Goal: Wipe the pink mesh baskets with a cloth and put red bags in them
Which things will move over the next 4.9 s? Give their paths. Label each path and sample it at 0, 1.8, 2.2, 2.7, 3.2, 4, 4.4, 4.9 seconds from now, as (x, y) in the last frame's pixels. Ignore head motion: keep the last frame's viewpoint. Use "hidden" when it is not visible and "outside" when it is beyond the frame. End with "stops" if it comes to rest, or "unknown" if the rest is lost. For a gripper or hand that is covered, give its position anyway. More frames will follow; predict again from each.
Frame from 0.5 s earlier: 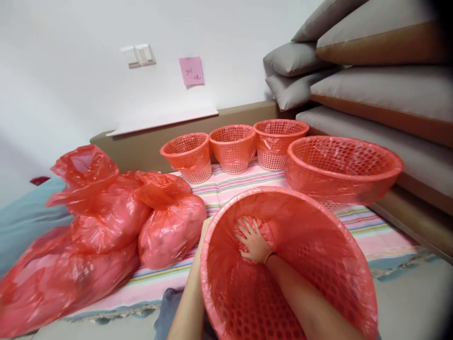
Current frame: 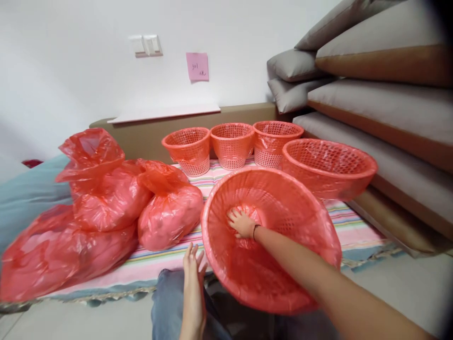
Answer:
pink mesh basket lined with a red bag: (268, 236) (227, 174) stops

